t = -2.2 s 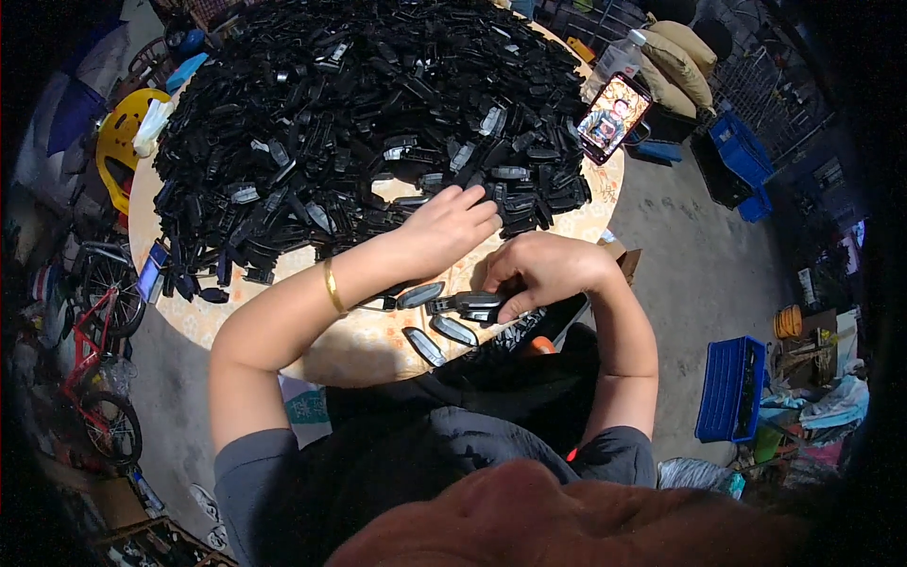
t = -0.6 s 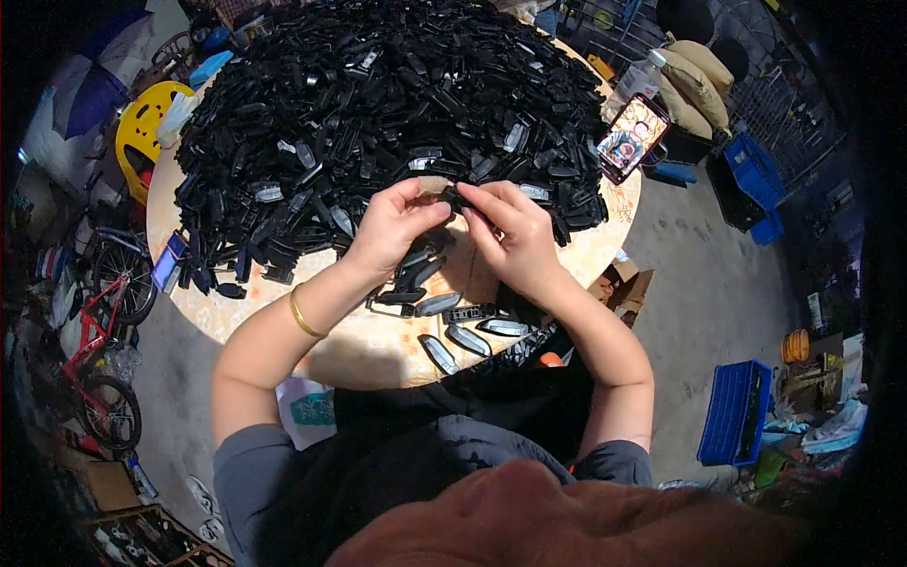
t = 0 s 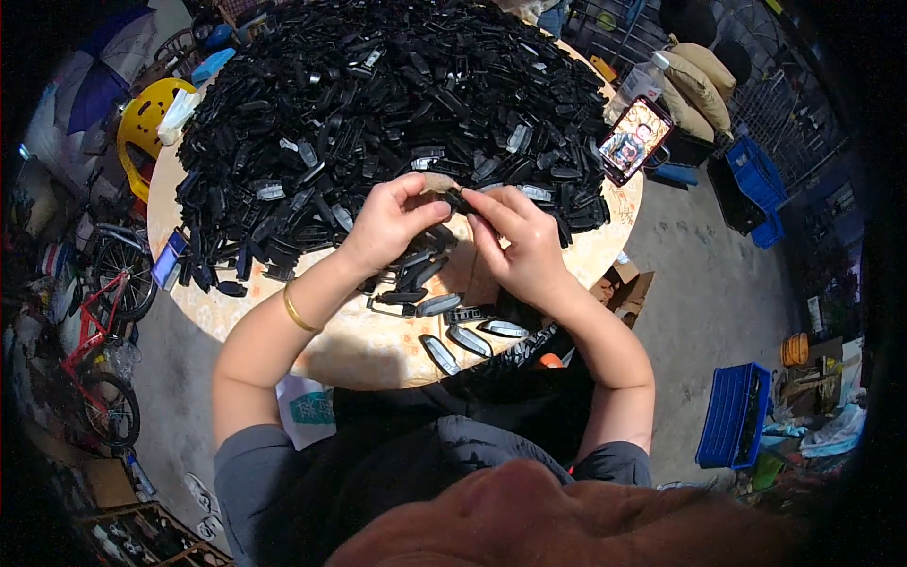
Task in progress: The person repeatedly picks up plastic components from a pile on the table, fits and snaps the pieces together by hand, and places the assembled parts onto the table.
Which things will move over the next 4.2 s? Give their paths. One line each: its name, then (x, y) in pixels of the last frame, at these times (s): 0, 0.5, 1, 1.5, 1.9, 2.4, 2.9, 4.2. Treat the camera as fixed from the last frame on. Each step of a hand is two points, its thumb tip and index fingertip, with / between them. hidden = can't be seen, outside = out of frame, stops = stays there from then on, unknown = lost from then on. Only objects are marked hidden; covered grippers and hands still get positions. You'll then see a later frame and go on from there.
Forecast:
black plastic clip: (446, 201) (444, 203) (464, 211) (486, 276) (484, 295) (484, 295) (484, 295) hidden
black plastic clip: hidden hidden hidden hidden hidden hidden (436, 174) (448, 204)
left hand: (446, 207)/(454, 185) (444, 208)/(452, 191) (448, 214)/(461, 194) (480, 293)/(498, 273) (424, 197)/(433, 182) (389, 171)/(395, 156) (428, 184)/(429, 167) (446, 208)/(455, 196)
right hand: (475, 222)/(466, 192) (461, 224)/(456, 192) (472, 224)/(444, 214) (480, 220)/(462, 216) (454, 244)/(447, 227) (471, 249)/(459, 229) (472, 222)/(466, 174) (467, 223)/(460, 195)

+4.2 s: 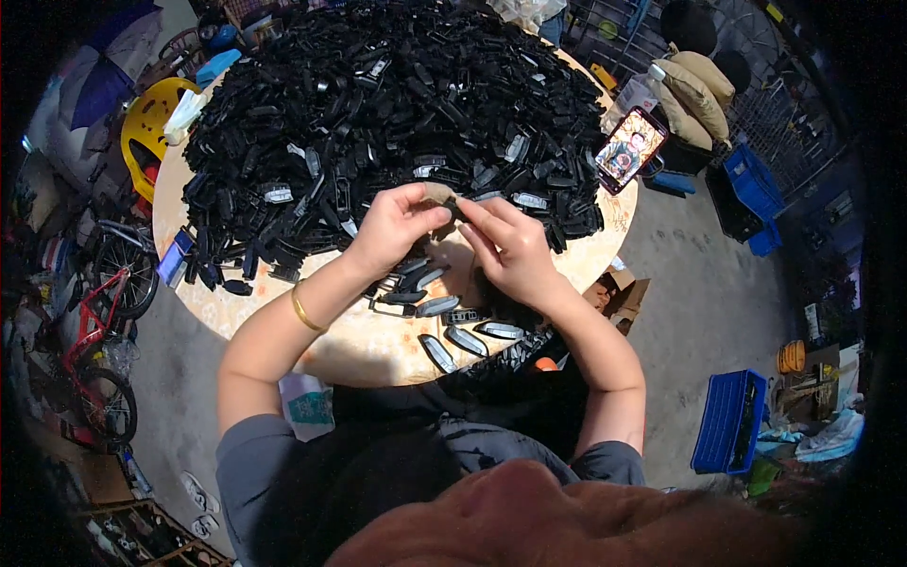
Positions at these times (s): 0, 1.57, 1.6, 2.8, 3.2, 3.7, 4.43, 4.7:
black plastic clip: hidden hidden hidden hidden (426, 200) (450, 232) (451, 221) (448, 221)
left hand: (447, 214)/(456, 203) (461, 256)/(475, 223) (466, 255)/(481, 220) (420, 234)/(416, 219) (432, 214)/(431, 186) (455, 247)/(464, 236) (444, 222)/(455, 203) (441, 223)/(453, 207)
right hand: (467, 229)/(461, 202) (503, 370)/(472, 362) (505, 369)/(476, 363) (468, 259)/(467, 243) (462, 254)/(472, 244) (476, 227)/(465, 204) (469, 231)/(466, 203) (466, 238)/(459, 208)

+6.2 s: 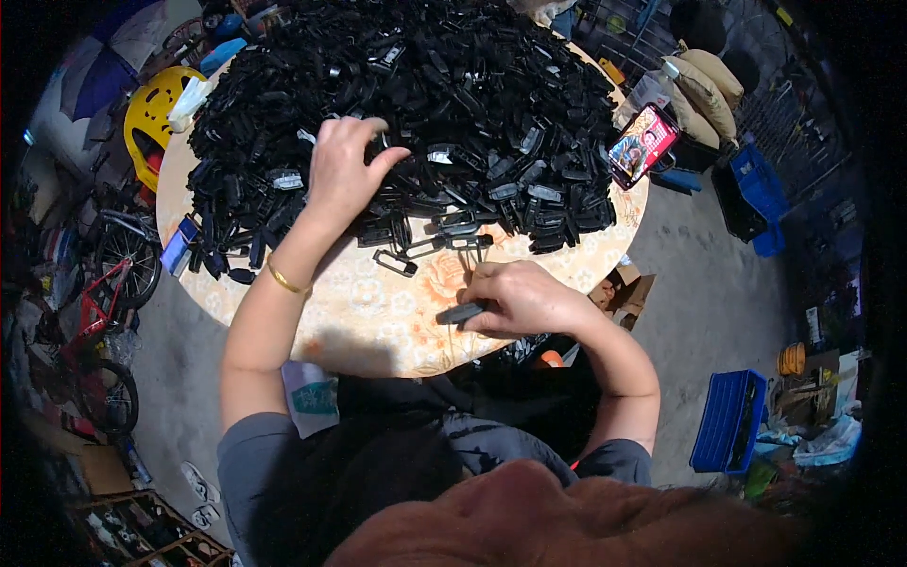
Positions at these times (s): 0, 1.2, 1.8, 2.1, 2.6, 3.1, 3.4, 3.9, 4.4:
black plastic clip: hidden (473, 213) (472, 212) (472, 214) (466, 219) (474, 226) (473, 261) (461, 289) (461, 289)
left hand: (402, 153)/(387, 127) (461, 218)/(473, 198) (464, 222)/(474, 200) (462, 221)/(471, 203) (461, 226)/(471, 209) (460, 234)/(474, 212) (423, 181)/(425, 171) (369, 160)/(355, 146) (400, 158)/(393, 131)
right hand: (470, 326)/(473, 300) (497, 219)/(490, 182) (495, 217)/(486, 189) (495, 218)/(485, 196) (481, 234)/(473, 211) (478, 246)/(459, 244) (469, 287)/(466, 273) (480, 251)/(477, 234) (482, 233)/(472, 213)

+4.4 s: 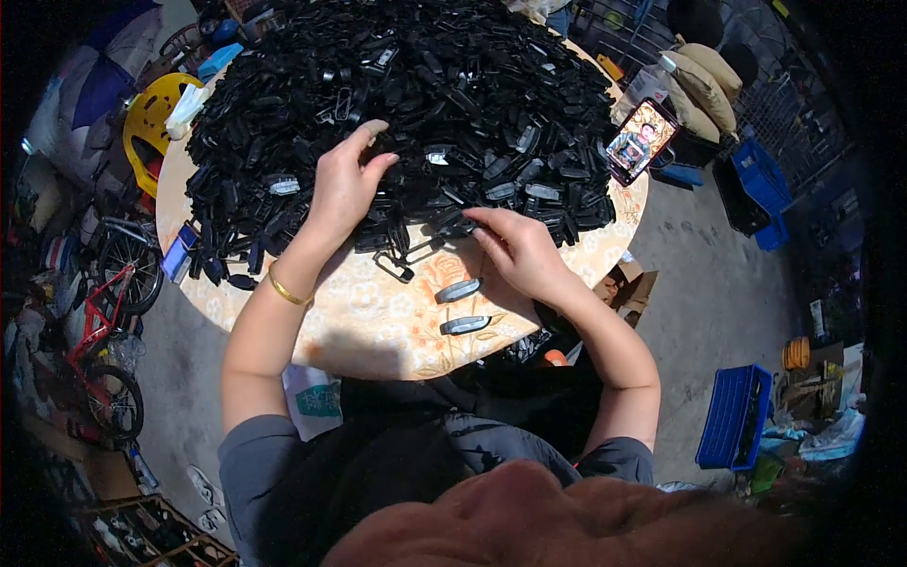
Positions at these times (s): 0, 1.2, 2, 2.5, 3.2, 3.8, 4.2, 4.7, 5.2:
black plastic clip: hidden (468, 209) (460, 222) (458, 215) (482, 298) (493, 312) stops
left hand: (394, 161)/(386, 134) (450, 212)/(460, 197) (453, 221)/(465, 211) (449, 211)/(461, 190) (477, 291)/(491, 272) (399, 195)/(405, 170) (396, 198)/(403, 175) (454, 217)/(462, 194) (452, 215)/(464, 198)
right hand: (478, 234)/(468, 214) (495, 224)/(486, 194) (476, 246)/(465, 210) (472, 235)/(465, 208) (488, 237)/(477, 220) (472, 248)/(476, 239) (481, 216)/(470, 190) stops

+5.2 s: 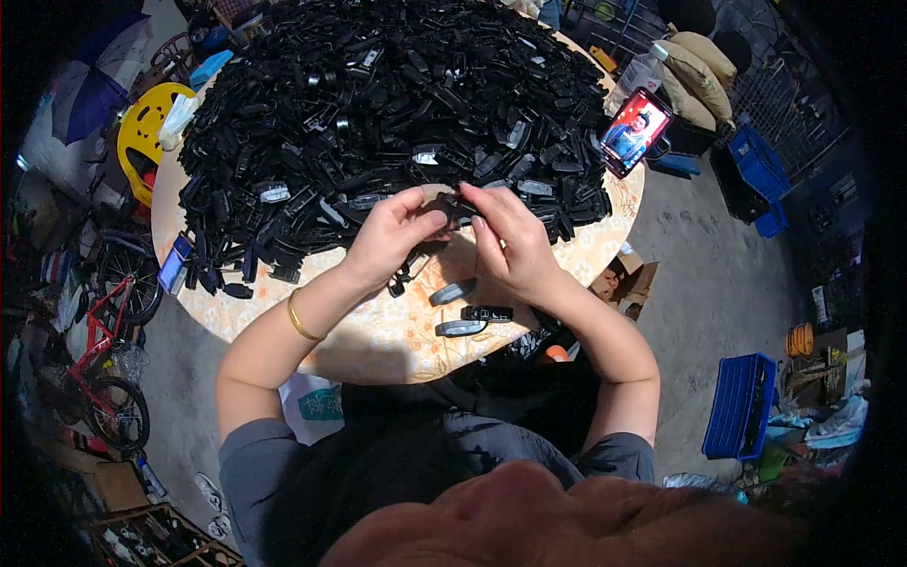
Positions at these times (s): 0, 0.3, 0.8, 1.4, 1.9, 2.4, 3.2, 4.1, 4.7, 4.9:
black plastic clip: (448, 210) (450, 212) (449, 208) (458, 248) (467, 299) stops
black plastic clip: hidden hidden hidden hidden hidden (430, 201) (446, 211) (455, 226) (456, 322) (449, 325)
left hand: (445, 216)/(457, 198) (443, 217)/(452, 200) (448, 214)/(457, 197) (431, 207)/(438, 178) (370, 193)/(372, 183) (420, 179)/(437, 175) (442, 218)/(450, 196) (446, 223)/(461, 202) (486, 312)/(493, 289) (428, 231)/(415, 217)
right hand: (476, 223)/(466, 186) (483, 229)/(465, 194) (463, 235)/(457, 193) (469, 268)/(468, 263) (462, 243)/(444, 223) (481, 203)/(482, 174) (470, 221)/(463, 196) (456, 252)/(444, 253) (477, 231)/(471, 214) (471, 237)/(473, 224)

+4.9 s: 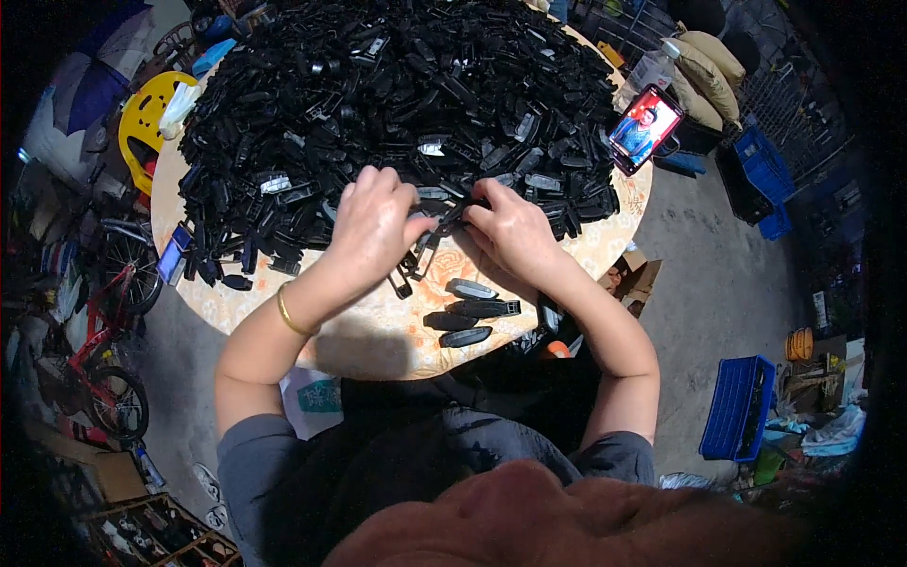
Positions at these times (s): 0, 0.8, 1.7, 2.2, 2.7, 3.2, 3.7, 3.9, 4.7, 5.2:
black plastic clip: (451, 320) (451, 320) (451, 320) (451, 320) (451, 320) (451, 320) (452, 334) (465, 368) hidden hidden
black plastic clip: hidden (442, 197) (450, 203) (446, 206) (461, 220) (475, 273) (472, 304) (488, 342) hidden hidden
black plastic clip body: hidden hidden hidden hidden hidden hidden hidden hidden (452, 223) (436, 193)
black plastic frame piece: hidden hidden hidden hidden hidden hidden hidden hidden (512, 204) (472, 185)
left hand: (430, 224)/(416, 209) (443, 202)/(448, 174) (444, 208)/(450, 189) (442, 208)/(452, 188) (446, 218)/(467, 198) (385, 252)/(397, 225) (385, 247)/(407, 214) (416, 234)/(435, 205) (462, 240)/(461, 208) (437, 190)/(451, 168)
right hand: (474, 230)/(476, 217) (477, 205)/(468, 183) (472, 217)/(468, 188) (461, 229)/(454, 192) (463, 244)/(454, 249) (484, 288)/(476, 264) (476, 359)/(459, 320) (507, 385)/(485, 355) (505, 214)/(494, 194) (483, 193)/(475, 176)

